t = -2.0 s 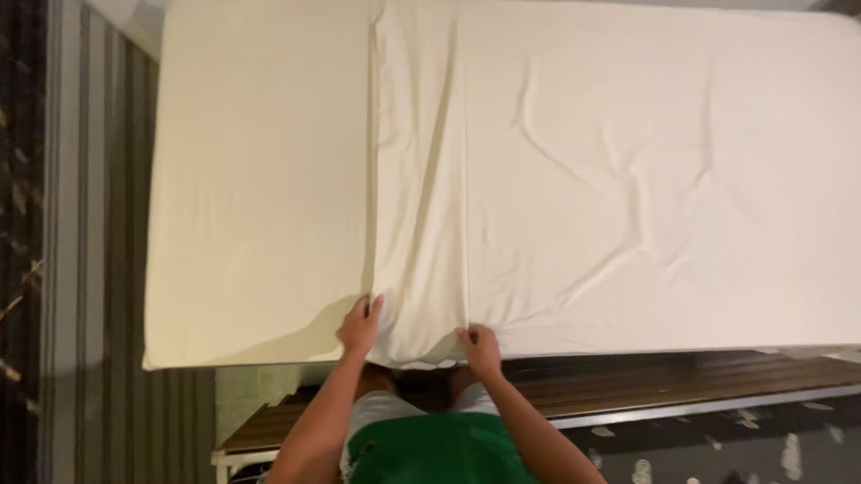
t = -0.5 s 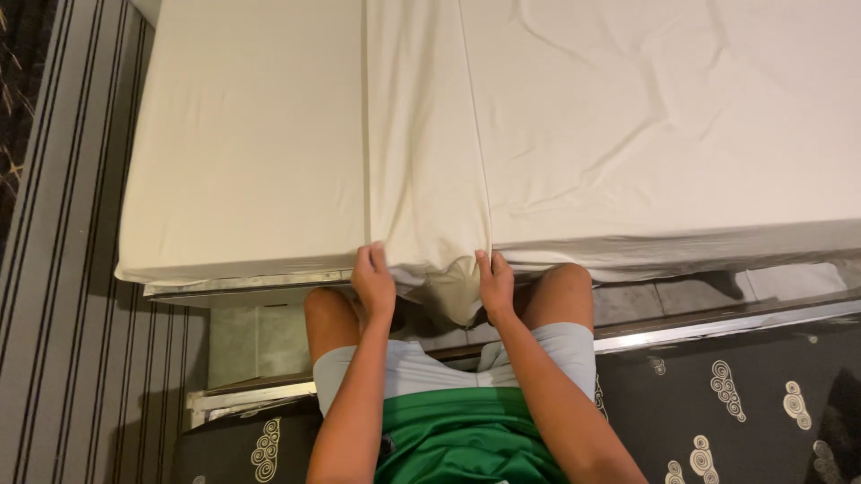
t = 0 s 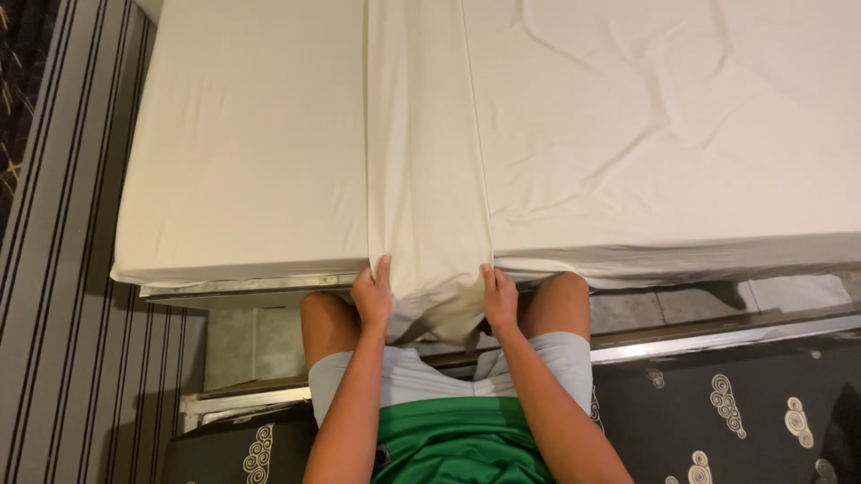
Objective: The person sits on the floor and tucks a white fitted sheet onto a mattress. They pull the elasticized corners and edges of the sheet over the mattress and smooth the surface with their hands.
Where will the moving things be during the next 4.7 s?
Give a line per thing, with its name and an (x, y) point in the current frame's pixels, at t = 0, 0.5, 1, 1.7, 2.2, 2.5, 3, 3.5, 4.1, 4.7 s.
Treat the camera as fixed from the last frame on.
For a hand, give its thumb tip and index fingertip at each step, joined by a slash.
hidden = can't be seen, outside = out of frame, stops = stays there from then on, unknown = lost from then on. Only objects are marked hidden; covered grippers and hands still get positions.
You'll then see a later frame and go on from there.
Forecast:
left hand: (385, 260)/(384, 280) (383, 272)/(391, 281) (398, 278)/(391, 278) (398, 283)/(397, 281) (402, 279)/(402, 274) (398, 274)/(402, 276) (399, 275)/(398, 280) (403, 285)/(393, 289) (404, 291)/(401, 286) (407, 298)/(410, 300)
right hand: (487, 266)/(481, 285) (482, 274)/(483, 283) (499, 275)/(487, 282) (500, 277)/(490, 285) (491, 279)/(495, 288) (503, 278)/(495, 281) (493, 276)/(497, 280) (509, 278)/(504, 281) (490, 274)/(493, 285) (485, 283)/(492, 284)

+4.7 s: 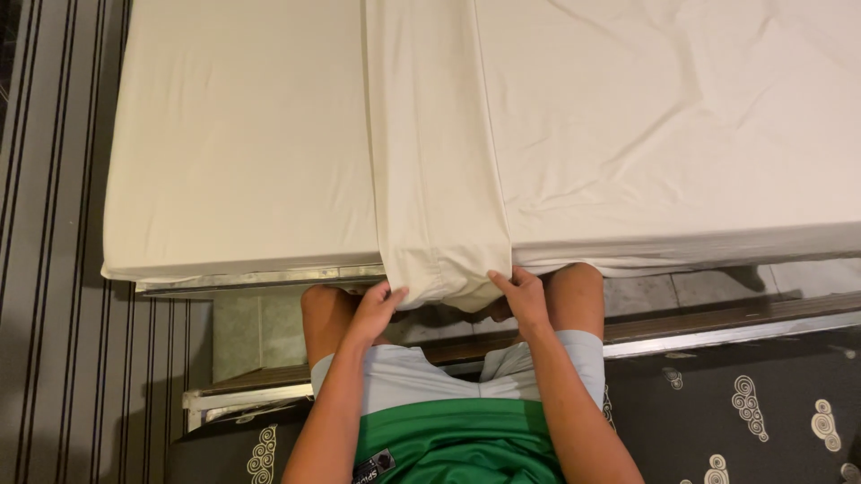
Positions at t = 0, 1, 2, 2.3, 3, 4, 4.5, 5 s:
white bed sheet with folded-over band: (639, 114) (631, 117) (637, 112) (638, 116) (638, 110) (628, 103) stops
left hand: (406, 291)/(409, 292) (410, 296)/(410, 288) (413, 305)/(403, 298) (411, 314)/(396, 311) (391, 251)/(382, 256) (394, 258)/(399, 258) (393, 261)/(396, 263) (398, 266)/(395, 269)
right hand: (488, 275)/(494, 275) (521, 256)/(517, 263) (527, 272)/(528, 289) (483, 272)/(497, 273) (504, 244)/(516, 244) (497, 244)/(501, 260) (508, 249)/(499, 264) (501, 256)/(504, 269)

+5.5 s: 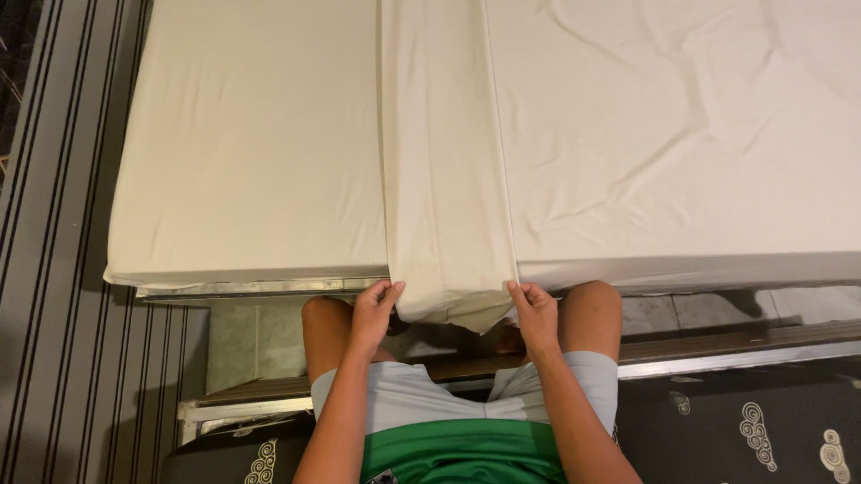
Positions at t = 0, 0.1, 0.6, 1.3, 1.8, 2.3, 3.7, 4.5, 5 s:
left hand: (400, 285)/(402, 292) (399, 283)/(404, 292) (399, 295)/(400, 294) (392, 267)/(389, 273) (387, 266)/(394, 279) (387, 270)/(400, 279) (390, 267)/(397, 285) (402, 274)/(400, 294) (410, 276)/(401, 289)
right hand: (509, 285)/(506, 293) (508, 283)/(506, 291) (517, 284)/(516, 301) (506, 265)/(501, 271) (498, 261)/(490, 275) (512, 263)/(498, 278) (502, 266)/(491, 279) (500, 275)/(494, 300) (495, 277)/(489, 292)

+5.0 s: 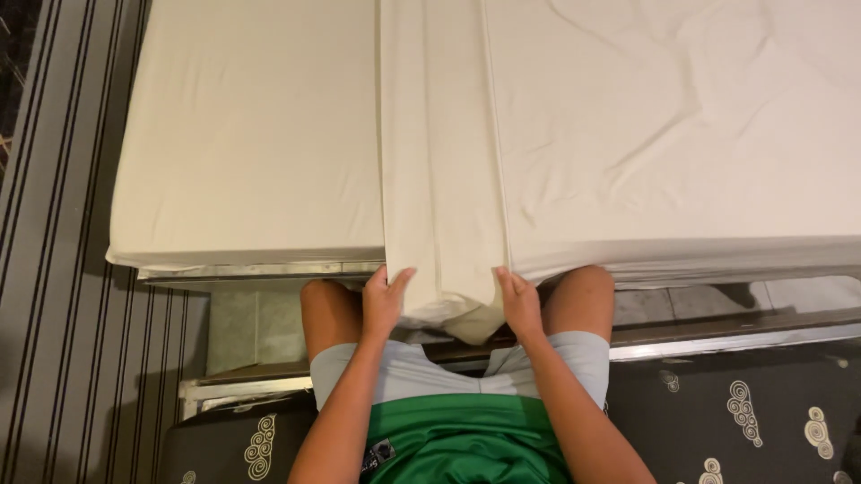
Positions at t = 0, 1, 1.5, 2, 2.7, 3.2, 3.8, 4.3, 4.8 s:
white bed sheet with folded-over band: (638, 118) (640, 139) (634, 147) (649, 142) (637, 130) (632, 130) (631, 133) (653, 144) (661, 146)
left hand: (417, 268)/(408, 281) (442, 275)/(429, 266) (443, 259)/(420, 271) (423, 302)/(409, 276) (436, 289)/(413, 269) (434, 295)/(421, 271) (432, 292)/(418, 265) (405, 286)/(386, 274) (395, 288)/(384, 274)
right hand: (500, 271)/(494, 286) (463, 305)/(464, 266) (460, 290)/(463, 258) (453, 308)/(455, 271) (457, 295)/(466, 268) (460, 305)/(469, 273) (458, 303)/(469, 266) (515, 307)/(529, 285) (523, 296)/(537, 266)

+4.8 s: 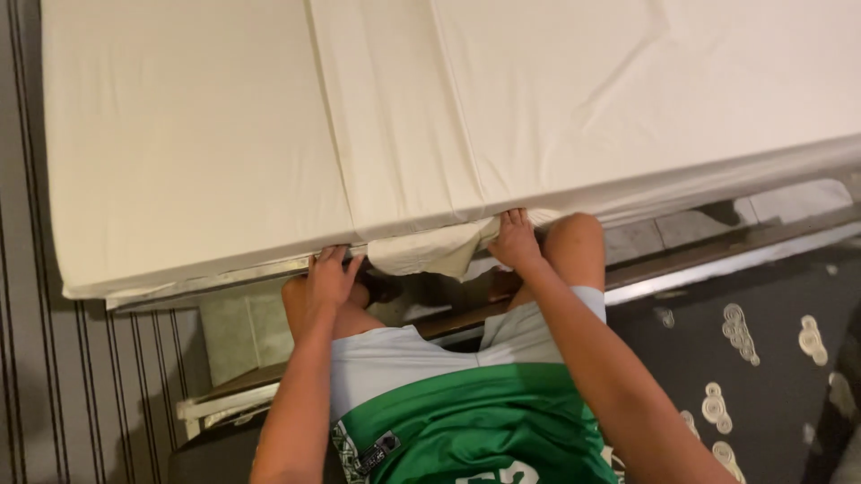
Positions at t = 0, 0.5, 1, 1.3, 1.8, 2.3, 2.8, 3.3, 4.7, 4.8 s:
white bed sheet with folded-over band: (605, 67) (616, 68) (593, 75) (599, 73) (595, 64) (602, 68) (604, 66) (608, 63) (583, 54) (579, 53)
left hand: (361, 258)/(348, 246) (357, 267)/(348, 252) (354, 272)/(343, 256) (355, 273)/(342, 255) (353, 275)/(341, 254) (357, 275)/(344, 256) (366, 269)/(349, 251) (419, 263)/(399, 236) (351, 215)/(373, 210) (350, 220)/(370, 209)
right hand: (492, 244)/(502, 212) (510, 228)/(524, 222) (531, 207)/(541, 203) (554, 210)/(555, 205) (597, 227)/(585, 235) (625, 197)/(629, 199) (539, 237)/(538, 227) (500, 250)/(498, 214) (459, 208)/(450, 204) (455, 214)/(451, 202)

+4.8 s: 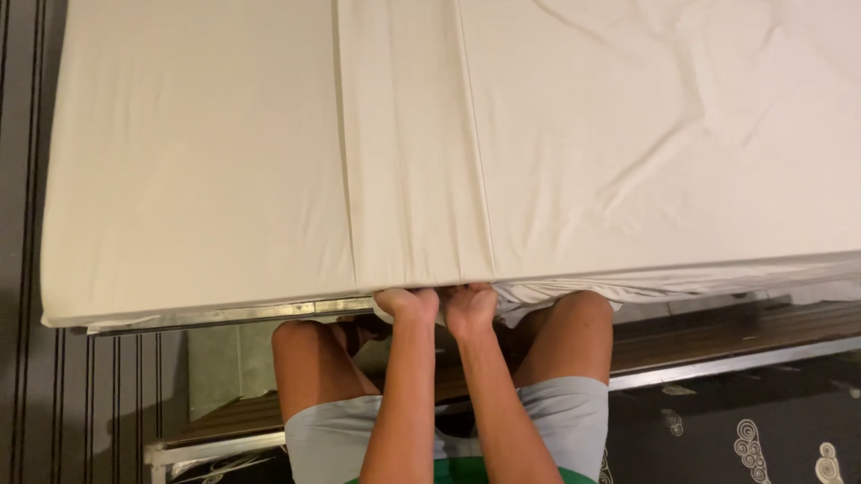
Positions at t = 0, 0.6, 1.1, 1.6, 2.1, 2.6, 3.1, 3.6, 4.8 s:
white bed sheet with folded-over band: (630, 137) (659, 139) (662, 157) (661, 160) (657, 155) (640, 161) (644, 151) (647, 174) (634, 173)
left hand: (362, 277)/(384, 262) (379, 270)/(398, 268) (493, 346)/(489, 328) (516, 355)/(505, 334) (491, 303)/(494, 310) (489, 297)/(489, 306) (495, 306)/(496, 312) (499, 307)/(499, 312) (480, 347)/(473, 339)
right hand: (473, 277)/(469, 261) (470, 283)/(468, 277) (512, 315)/(518, 293) (517, 311)/(525, 283) (549, 293)/(553, 303) (544, 282)/(548, 290) (596, 274)/(575, 266) (600, 277)/(576, 271) (672, 303)/(694, 320)

